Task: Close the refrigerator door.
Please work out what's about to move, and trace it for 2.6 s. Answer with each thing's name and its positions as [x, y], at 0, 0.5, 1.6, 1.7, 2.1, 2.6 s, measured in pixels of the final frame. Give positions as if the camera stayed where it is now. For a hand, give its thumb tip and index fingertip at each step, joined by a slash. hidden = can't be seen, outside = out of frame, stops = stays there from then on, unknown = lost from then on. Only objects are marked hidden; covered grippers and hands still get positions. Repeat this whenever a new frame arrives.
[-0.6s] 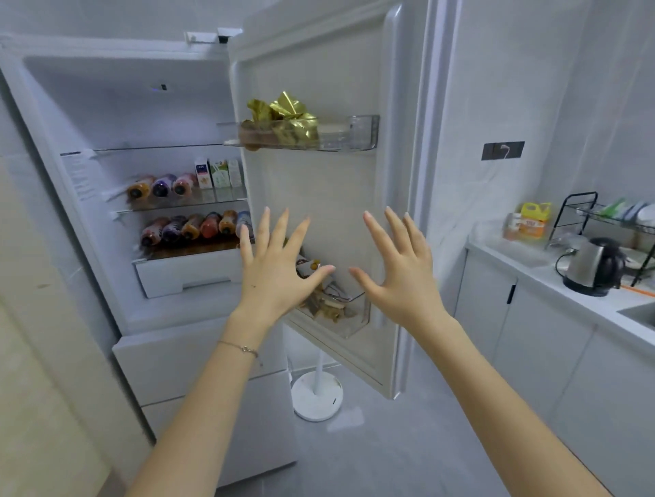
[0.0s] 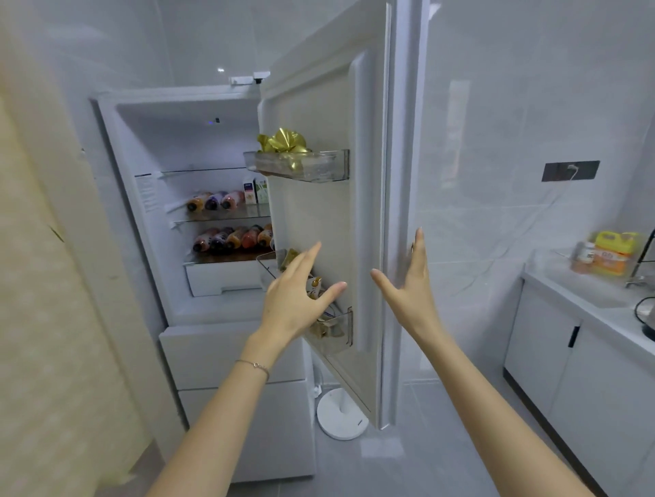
white upper refrigerator door: [336, 210] [247, 228] [187, 193] [192, 188] [200, 182] [208, 182]
left hand: [343, 280]/[317, 238] [279, 291]/[217, 246] [122, 273]/[82, 239] [131, 268]/[91, 236] [153, 259]/[119, 228] [165, 264]/[135, 230]
right hand: [372, 267]/[419, 227] [267, 313]/[272, 263] [163, 289]/[160, 246] [165, 285]/[160, 243] [174, 271]/[168, 236] [185, 266]/[175, 233]

